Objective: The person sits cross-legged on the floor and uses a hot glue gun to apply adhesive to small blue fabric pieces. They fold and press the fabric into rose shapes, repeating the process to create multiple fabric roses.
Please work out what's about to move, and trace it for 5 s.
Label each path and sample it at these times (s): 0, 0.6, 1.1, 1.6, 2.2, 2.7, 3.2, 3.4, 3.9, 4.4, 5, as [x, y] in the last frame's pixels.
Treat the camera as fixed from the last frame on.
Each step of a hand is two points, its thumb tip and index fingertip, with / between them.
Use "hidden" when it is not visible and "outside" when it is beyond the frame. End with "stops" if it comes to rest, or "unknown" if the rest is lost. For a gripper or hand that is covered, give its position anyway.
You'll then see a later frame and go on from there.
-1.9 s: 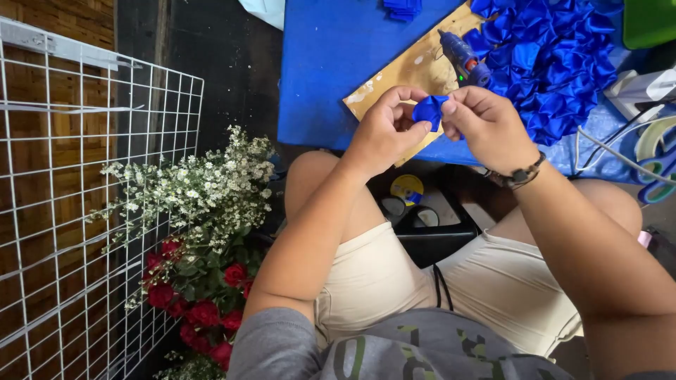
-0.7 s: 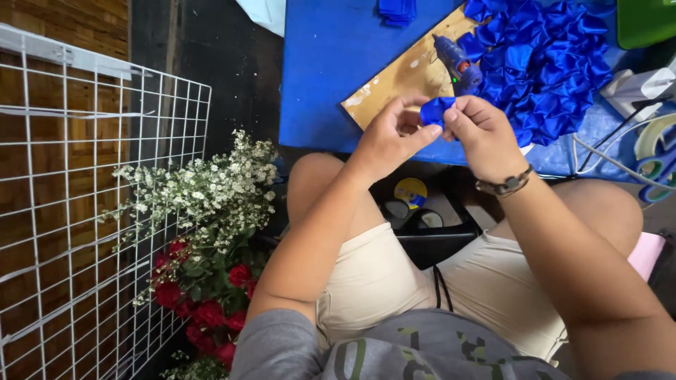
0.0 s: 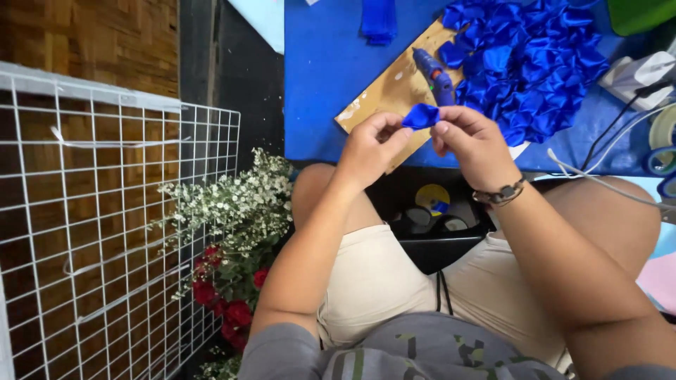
blue hot glue gun: [434, 75] [434, 75] [434, 75] [434, 75] [430, 93] [427, 93] [447, 87] [446, 89] [442, 105] [427, 111] [424, 105]
blue satin ribbon piece: hidden hidden hidden hidden [365, 61] [382, 116] [394, 120] stops
blue satin ribbon piece: hidden hidden hidden hidden hidden hidden [376, 106] [377, 107] [368, 108] [363, 107] [362, 108]
left hand: [412, 131]/[407, 125] outside outside [349, 50]/[371, 27] [353, 86]/[355, 83] [373, 137]/[378, 127] [388, 139]/[391, 109] [378, 138]/[375, 114] [388, 139]/[394, 117] [387, 142]/[386, 119] [387, 141]/[386, 118]
right hand: [438, 124]/[433, 118] [421, 149]/[422, 152] [417, 155]/[415, 158] [421, 157]/[418, 159] [435, 127]/[447, 106] [422, 120]/[437, 112] [440, 118]/[444, 106] [444, 119]/[442, 109] [434, 128]/[442, 123] [413, 129]/[434, 122] [415, 121]/[434, 118]

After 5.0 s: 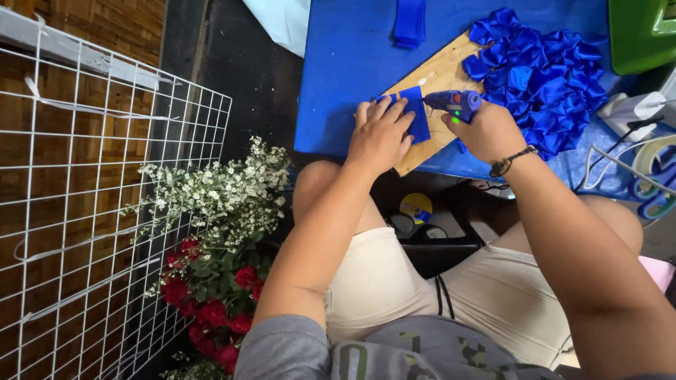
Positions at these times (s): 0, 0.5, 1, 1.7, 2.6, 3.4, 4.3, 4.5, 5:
blue hot glue gun: [454, 103] [458, 113] [460, 129] [473, 82] [461, 84] stops
blue satin ribbon piece: [417, 114] [418, 114] [417, 115] [417, 115] [410, 139] [412, 144] [418, 143] stops
blue satin ribbon piece: [389, 100] [388, 101] [388, 100] hidden hidden [404, 122] stops
left hand: [410, 137]/[412, 114] [410, 137]/[413, 114] [409, 138]/[413, 114] [407, 105]/[405, 88] [421, 122]/[421, 107] [410, 134]/[417, 133] [403, 138]/[423, 142] [409, 132]/[426, 140] [408, 134]/[427, 138]
right hand: [443, 120]/[461, 119] [445, 128]/[464, 129] [447, 145]/[470, 145] [455, 102]/[465, 114] [432, 127]/[431, 119] [442, 147]/[431, 142] [440, 154]/[429, 141] [442, 156]/[429, 141] [445, 154]/[435, 142]

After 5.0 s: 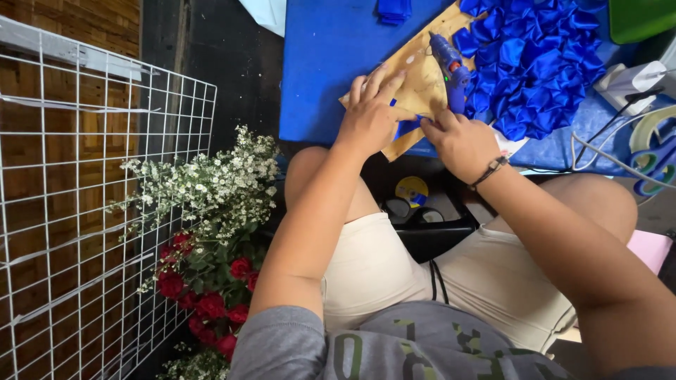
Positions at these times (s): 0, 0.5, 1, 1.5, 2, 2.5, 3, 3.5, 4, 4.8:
blue satin ribbon piece: [410, 125] [421, 99] [419, 102] [419, 99] [417, 96] [414, 96] [413, 88] [417, 90] [420, 91] [419, 98]
left hand: [396, 115]/[416, 119] [421, 101]/[421, 94] [412, 105]/[396, 70] [413, 105]/[398, 68] [416, 106]/[401, 69] [418, 110]/[403, 66] [412, 105]/[391, 64] [414, 108]/[398, 67] [418, 110]/[403, 66] [418, 113]/[408, 77]
right hand: [435, 135]/[424, 123] [452, 124]/[444, 111] [437, 127]/[432, 121] [430, 115]/[435, 106] [430, 110]/[441, 113] [429, 110]/[431, 116] [449, 111]/[451, 81] [432, 112]/[434, 117] [430, 107]/[430, 100] [440, 98]/[438, 87]

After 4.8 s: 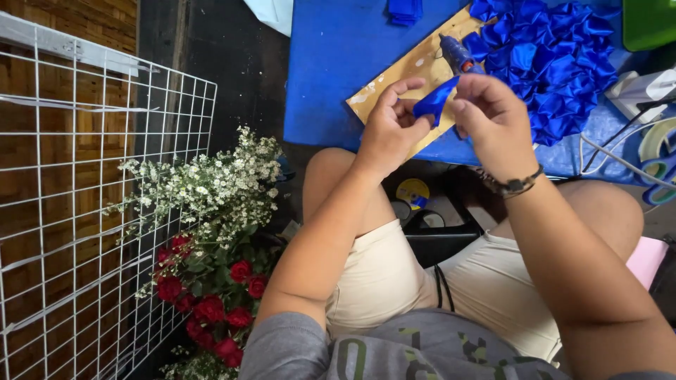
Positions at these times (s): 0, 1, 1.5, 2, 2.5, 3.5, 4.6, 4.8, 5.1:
blue satin ribbon piece: [434, 102] [429, 109] [441, 111] [441, 111] [441, 115] [447, 126] [453, 125] [453, 125] [478, 115]
left hand: [432, 118]/[422, 80] [428, 121]/[422, 82] [439, 125]/[431, 85] [435, 123]/[425, 88] [437, 126]/[428, 89] [437, 137]/[431, 101] [444, 134]/[431, 103] [442, 133]/[427, 103] [431, 118]/[413, 94]
right hand: [456, 103]/[455, 92] [465, 109]/[446, 112] [453, 116]/[454, 114] [471, 117]/[458, 91] [457, 122]/[452, 114] [464, 125]/[459, 126] [460, 135]/[454, 134] [474, 140]/[467, 113] [497, 121]/[496, 108]

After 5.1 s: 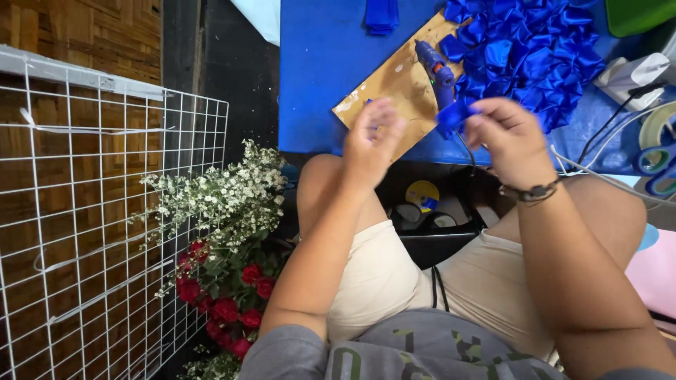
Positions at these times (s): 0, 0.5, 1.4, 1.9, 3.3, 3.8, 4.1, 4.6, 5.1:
blue hot glue gun: [435, 69] [435, 69] [443, 80] [439, 90] [433, 110] [446, 112] [442, 64] [423, 66] [423, 66]
blue satin ribbon piece: [371, 114] [370, 116] [393, 104] [398, 103] [397, 103] [397, 104] [398, 105] [396, 106] [395, 131]
left hand: [403, 121]/[387, 100] [369, 127]/[354, 115] [399, 118]/[393, 98] [394, 119]/[390, 93] [393, 114]/[389, 91] [392, 117]/[390, 92] [380, 99]/[378, 72] [377, 93]/[383, 93] [399, 108]/[399, 96]
right hand: [473, 120]/[472, 107] [446, 109]/[469, 83] [433, 108]/[440, 117] [440, 113]/[456, 114] [433, 125]/[441, 109] [443, 135]/[449, 129] [434, 88]/[448, 98] [450, 108]/[468, 57] [412, 109]/[407, 105]

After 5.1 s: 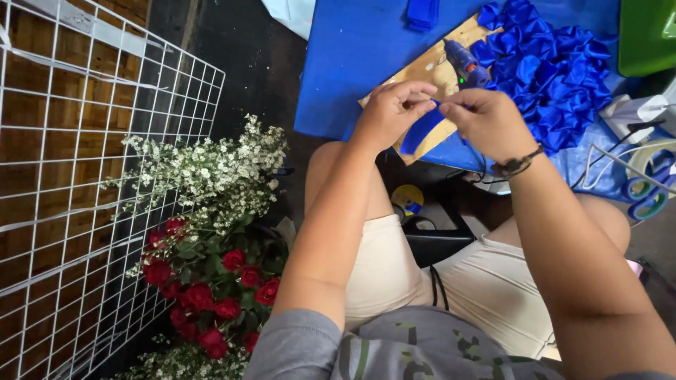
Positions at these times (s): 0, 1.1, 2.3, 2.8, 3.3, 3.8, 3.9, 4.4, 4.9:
blue satin ribbon piece: [421, 128] [411, 128] [418, 129] [426, 125] [424, 99] [426, 96] [427, 95] stops
left hand: [437, 105]/[439, 92] [409, 119]/[417, 117] [407, 118]/[427, 123] [416, 119]/[417, 121] [420, 99]/[409, 72] [425, 103]/[416, 73] [426, 102]/[416, 73] [426, 104]/[417, 75] [437, 113]/[425, 74]
right hand: [447, 108]/[442, 103] [443, 130]/[429, 125] [449, 139]/[434, 126] [466, 139]/[461, 111] [435, 142]/[438, 131] [441, 117]/[448, 122] [441, 114]/[449, 109] [440, 111]/[441, 116] [445, 109]/[447, 117]

